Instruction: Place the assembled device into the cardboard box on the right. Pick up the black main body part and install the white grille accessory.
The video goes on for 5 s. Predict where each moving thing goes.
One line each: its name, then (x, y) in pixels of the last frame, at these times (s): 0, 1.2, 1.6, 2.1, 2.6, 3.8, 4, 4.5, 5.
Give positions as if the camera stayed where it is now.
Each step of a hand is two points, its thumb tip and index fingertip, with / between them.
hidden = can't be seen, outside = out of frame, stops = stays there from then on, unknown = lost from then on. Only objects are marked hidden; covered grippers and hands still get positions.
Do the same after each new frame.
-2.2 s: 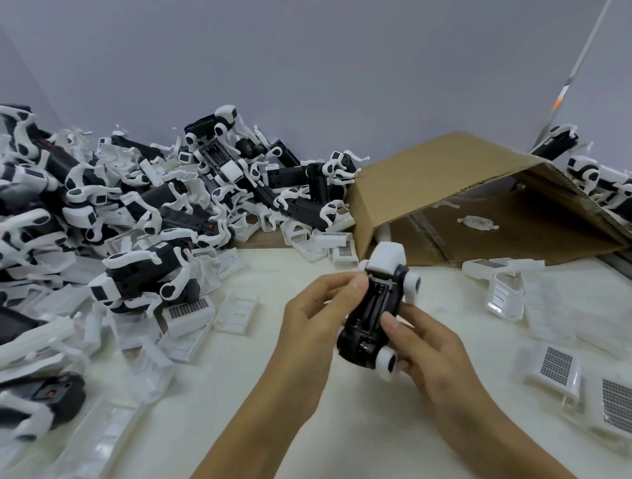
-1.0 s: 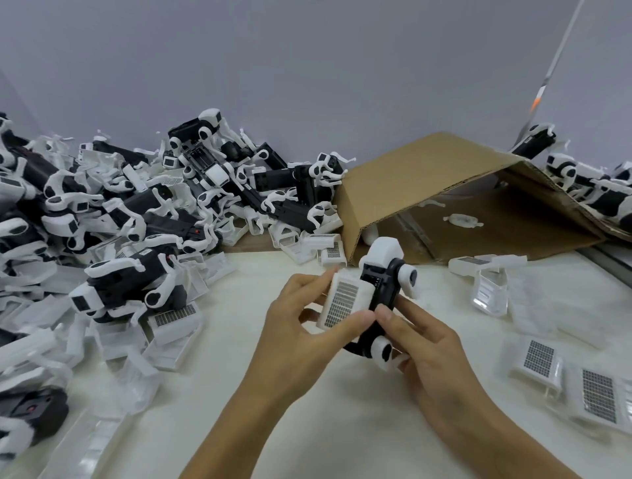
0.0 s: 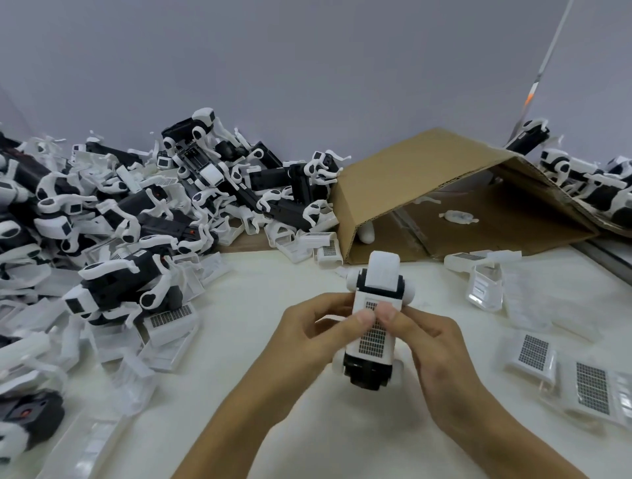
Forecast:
black and white robot dog toy: (375, 321) (449, 289) (329, 290) (418, 290) hidden hidden hidden hidden hidden
white grille cover: (373, 328) (473, 276) (317, 286) (420, 278) hidden hidden hidden hidden hidden
black and white robot dog toy: (120, 282) (120, 282) (120, 282) (120, 282) (120, 282) (341, 296) (355, 259) (303, 280) (318, 271)
left hand: (373, 321)/(375, 302) (305, 263)/(329, 281) (316, 282)/(340, 279) (338, 293)/(347, 306) (320, 287)/(333, 302) (344, 311)/(322, 248) (325, 288)/(295, 267) (331, 290)/(305, 261) (340, 305)/(297, 241)
right hand: (385, 308)/(356, 304) (458, 280)/(410, 271) (392, 319)/(375, 303) (419, 282)/(428, 292) (476, 199)/(454, 210) (382, 269)/(340, 290) (378, 270)/(369, 263) (308, 336)/(329, 270) (324, 342)/(348, 267)

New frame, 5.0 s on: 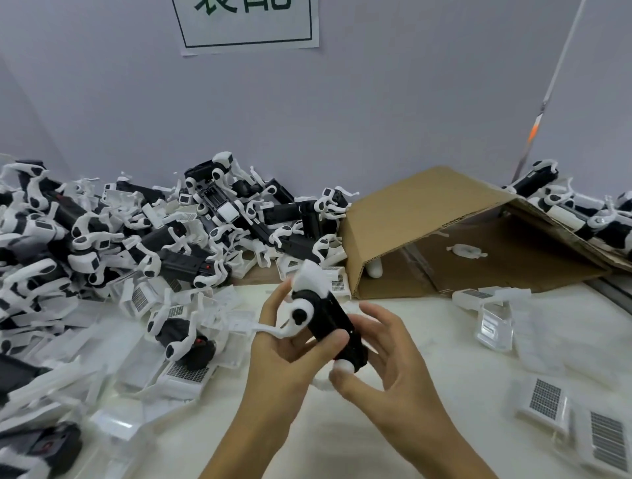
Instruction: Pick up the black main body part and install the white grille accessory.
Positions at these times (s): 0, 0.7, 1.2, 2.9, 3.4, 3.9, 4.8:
black and white robot dog toy: (324, 318) (357, 358) (355, 362) hidden (294, 349) (314, 348) (341, 334)
left hand: (347, 346)/(306, 282) (331, 385)/(361, 309) (356, 397)/(327, 282) unknown
right hand: (330, 384)/(354, 309) (324, 384)/(339, 318) (328, 359)/(358, 314) (296, 406)/(318, 390) (303, 406)/(315, 397) (301, 418)/(330, 308) (319, 381)/(327, 324)

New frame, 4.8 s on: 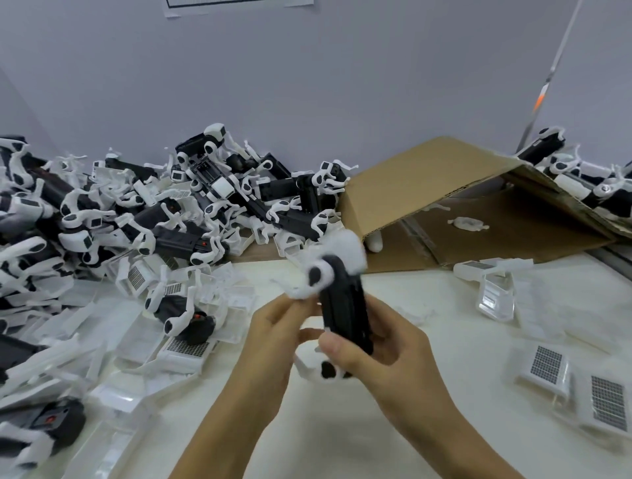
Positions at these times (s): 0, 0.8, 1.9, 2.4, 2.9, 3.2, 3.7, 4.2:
black and white robot dog toy: (343, 301) (371, 314) (345, 305) (356, 296) (329, 313) (345, 312) (360, 311) (362, 314)
white grille cover: (232, 325) (229, 306) (308, 293) (300, 273) (317, 314) (339, 322) (361, 315) (367, 320)
left hand: (318, 282)/(340, 288) (241, 336)/(249, 301) (315, 286)/(311, 258) (314, 271)/(315, 276) (328, 295)/(333, 326) (331, 296)/(354, 317) (348, 303)/(365, 295) (350, 313)/(360, 292)
right hand: (320, 350)/(327, 295) (366, 305)/(354, 310) (350, 307)/(336, 293) (357, 304)/(348, 288) (344, 325)/(324, 295) (344, 304)/(329, 301) (376, 296)/(349, 293) (380, 297)/(356, 301)

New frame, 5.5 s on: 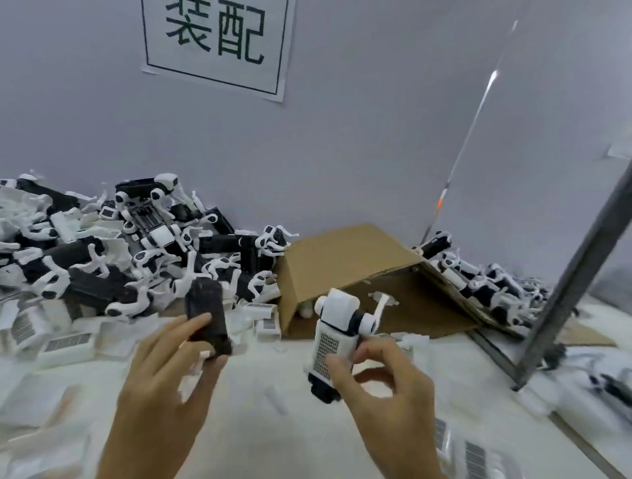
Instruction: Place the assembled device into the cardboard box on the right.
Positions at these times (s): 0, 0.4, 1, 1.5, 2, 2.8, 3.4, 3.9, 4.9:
black and white robot dog toy: (336, 344) (514, 186) hidden hidden hidden hidden hidden hidden hidden
white grille cover: (330, 354) (517, 183) hidden hidden hidden hidden hidden hidden hidden
black and white robot dog toy: (207, 314) (225, 337) (254, 372) (268, 377) (284, 393) (255, 375) (265, 383) (263, 383) (262, 379)
right hand: (327, 356)/(348, 366) (447, 263)/(444, 255) (227, 440)/(271, 352) (256, 425)/(279, 378) (251, 445)/(293, 350) (239, 469)/(288, 353) (271, 428)/(253, 404) (266, 422)/(254, 402) (272, 420)/(250, 407)

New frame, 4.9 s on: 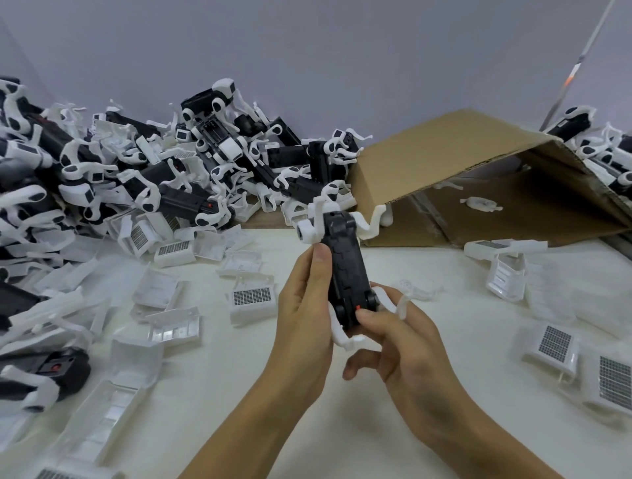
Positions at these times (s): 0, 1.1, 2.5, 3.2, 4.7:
black and white robot dog toy: (346, 269) (397, 273) (369, 273) (380, 268) (367, 275)
white grille cover: (253, 301) (274, 288) (335, 264) (352, 254) (360, 285)
left hand: (330, 251)/(356, 253) (287, 280)/(296, 255) (349, 258)/(342, 250) (349, 295)/(340, 220) (393, 297)/(364, 272)
right hand: (360, 313)/(336, 300) (408, 273)/(377, 278) (378, 293)/(373, 261) (392, 287)/(386, 256) (391, 280)/(376, 247)

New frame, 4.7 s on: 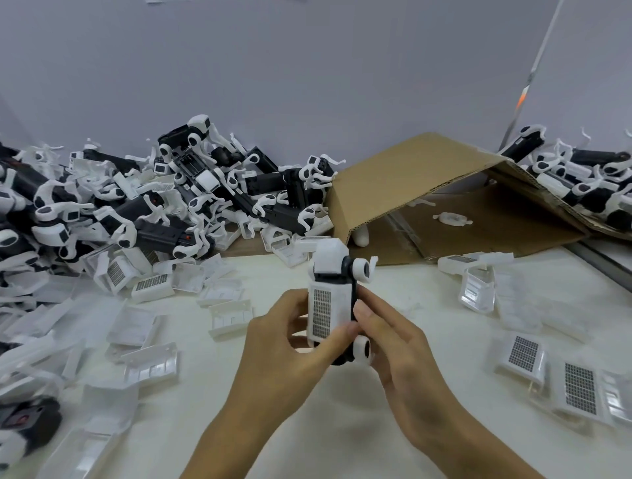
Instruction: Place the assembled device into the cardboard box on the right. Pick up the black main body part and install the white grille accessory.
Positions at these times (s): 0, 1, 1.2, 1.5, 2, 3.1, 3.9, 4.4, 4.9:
black and white robot dog toy: (335, 301) (345, 315) (351, 316) (349, 303) (347, 315) (460, 264) hidden hidden hidden
white grille cover: (328, 312) (346, 324) (353, 326) (351, 311) (348, 323) hidden hidden hidden hidden
black and white robot dog toy: (285, 217) (285, 217) (285, 217) (285, 217) (285, 217) (285, 217) (274, 213) (256, 234) (290, 322)
white plastic cover: (231, 318) (231, 318) (231, 318) (231, 318) (231, 318) (285, 327) (277, 321) (261, 321) hidden
left hand: (361, 322)/(335, 298) (349, 318)/(341, 307) (355, 321)/(346, 310) (351, 327)/(346, 292) (348, 312)/(349, 293) (292, 354)/(290, 322) (286, 316)/(286, 318) (222, 285)/(247, 302) (307, 298)/(292, 271)
right hand: (355, 306)/(341, 274) (362, 306)/(339, 296) (370, 302)/(347, 292) (373, 298)/(343, 279) (364, 310)/(343, 303) (458, 292)/(468, 281) (311, 234)/(305, 218) (289, 255)/(284, 246) (333, 323)/(327, 328)

